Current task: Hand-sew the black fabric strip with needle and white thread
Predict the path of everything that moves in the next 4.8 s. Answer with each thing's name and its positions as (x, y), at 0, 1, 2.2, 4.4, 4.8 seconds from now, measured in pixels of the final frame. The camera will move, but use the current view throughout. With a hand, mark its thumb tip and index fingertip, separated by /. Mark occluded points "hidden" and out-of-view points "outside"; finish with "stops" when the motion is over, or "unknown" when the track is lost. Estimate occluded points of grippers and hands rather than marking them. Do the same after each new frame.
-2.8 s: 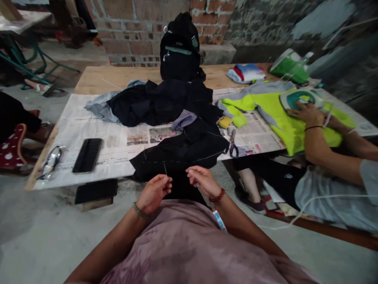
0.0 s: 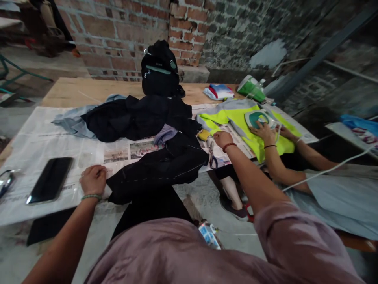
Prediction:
black garment with white stitching: (165, 164) (163, 165) (163, 170) (155, 157) (158, 158)
left hand: (104, 170)/(105, 169) (106, 168)/(108, 169) (119, 210)/(125, 207) (83, 167)/(79, 161) (106, 183)/(109, 174)
right hand: (214, 137)/(213, 137) (208, 153)/(208, 150) (197, 178)/(196, 171) (187, 132)/(186, 129) (184, 177)/(182, 176)

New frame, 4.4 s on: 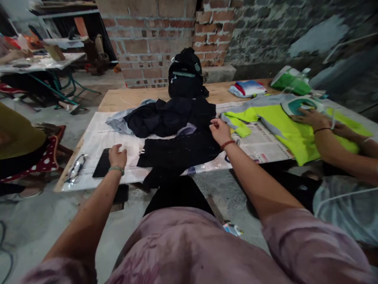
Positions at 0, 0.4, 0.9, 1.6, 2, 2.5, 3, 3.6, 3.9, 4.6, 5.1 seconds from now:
black garment with white stitching: (180, 150) (183, 151) (187, 149) (176, 119) (181, 115) (185, 117) (188, 149) (188, 151) (180, 136) (181, 153) (180, 155)
left hand: (126, 153)/(124, 149) (142, 167)/(144, 160) (163, 160)/(173, 158) (138, 74)/(144, 77) outside (138, 103)/(146, 102) (149, 169)/(149, 164) (164, 151)/(169, 146) (129, 134)/(133, 129) (133, 159)/(138, 155) (141, 154)/(139, 153)
right hand: (212, 127)/(210, 124) (207, 169)/(205, 169) (200, 173)/(199, 168) (187, 140)/(195, 124) (209, 117)/(208, 114) (196, 105)/(195, 101) (222, 171)/(215, 169) (201, 140)/(202, 139) (222, 114)/(220, 114) (226, 143)/(225, 141) (226, 146)/(223, 145)

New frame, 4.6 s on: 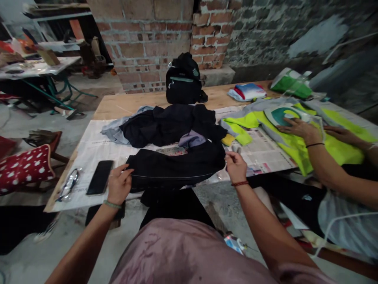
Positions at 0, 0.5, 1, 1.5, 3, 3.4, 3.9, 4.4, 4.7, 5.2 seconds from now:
black garment with white stitching: (180, 167) (179, 167) (176, 170) (175, 175) (170, 177) stops
left hand: (129, 175)/(134, 170) (138, 167)/(136, 165) (133, 187)/(131, 184) (126, 193)/(123, 185) (128, 194)/(130, 191) (128, 198)/(125, 203) (112, 205)/(118, 205) (114, 203)/(121, 201) (121, 206)/(122, 212) (117, 209)/(120, 214)
right hand: (228, 156)/(226, 153) (227, 158)/(224, 156) (190, 175)/(187, 171) (197, 176)/(198, 169) (141, 222)/(138, 222) (131, 206)/(130, 206) (136, 197)/(134, 198) (122, 209)/(122, 209) (123, 207)/(121, 207) (128, 200)/(130, 200)

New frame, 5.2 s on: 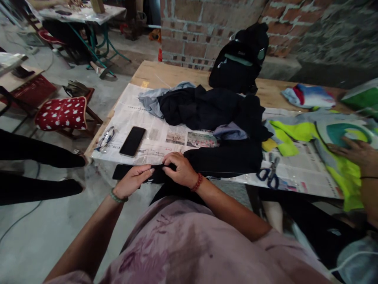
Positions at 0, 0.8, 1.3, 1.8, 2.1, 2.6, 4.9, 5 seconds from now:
black garment with white stitching: (208, 160) (197, 160) (198, 155) (201, 156) (199, 156) (200, 155) (197, 152) (197, 155)
left hand: (154, 172)/(153, 178) (144, 165)/(144, 162) (141, 162)/(140, 159) (144, 157)/(143, 155) (144, 158)/(142, 156) (141, 153)/(141, 151) (150, 137)/(149, 136) (155, 137)/(152, 136)
right hand: (164, 168)/(167, 168) (214, 154)/(212, 149) (230, 133)/(228, 133) (224, 135)/(220, 134) (211, 145)/(206, 138) (218, 141)/(213, 141) (243, 139)/(242, 144) (237, 135)/(238, 139)

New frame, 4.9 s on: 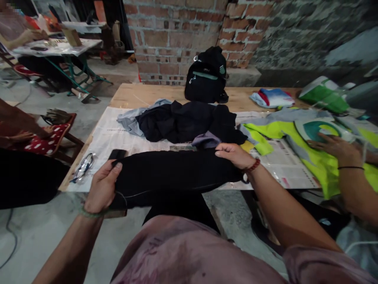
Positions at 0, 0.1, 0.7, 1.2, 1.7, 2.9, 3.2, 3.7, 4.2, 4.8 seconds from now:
black garment with white stitching: (174, 171) (177, 173) (183, 166) (190, 165) stops
small spool of white thread: (254, 156) (254, 156) (254, 156) (254, 156) (254, 156) (256, 165) (257, 168) (200, 205) (175, 216) (181, 217)
left hand: (123, 165)/(123, 163) (132, 161)/(129, 161) (141, 150)/(140, 151) (161, 162)/(161, 154) (166, 167)/(165, 157) (166, 166)/(164, 157) (166, 166)/(164, 157) (170, 194)/(172, 186) (175, 216)/(177, 211) (176, 218)/(177, 209)
right hand: (215, 152)/(217, 155) (210, 147)/(213, 151) (193, 146)/(195, 147) (180, 177)/(180, 164) (187, 180)/(186, 168) (252, 154)/(253, 154) (256, 167)/(251, 167) (202, 204)/(195, 196) (177, 222)/(178, 199) (181, 225)/(180, 205)

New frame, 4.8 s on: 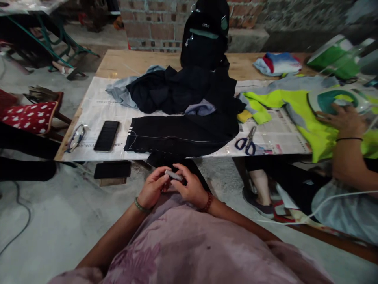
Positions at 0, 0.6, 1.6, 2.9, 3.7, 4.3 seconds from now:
small spool of white thread: (174, 175) (173, 171) (176, 175) (186, 182) (195, 179) (201, 189)
left hand: (168, 175)/(170, 169) (170, 175)/(170, 176) (171, 180)/(174, 184) (157, 177)/(159, 182) (121, 179)/(122, 182) (101, 191)/(101, 194)
right hand: (174, 181)/(172, 165) (176, 177)/(173, 163) (174, 178)/(170, 172) (181, 177)/(182, 178) (189, 178)/(192, 179) (193, 181)/(195, 181)

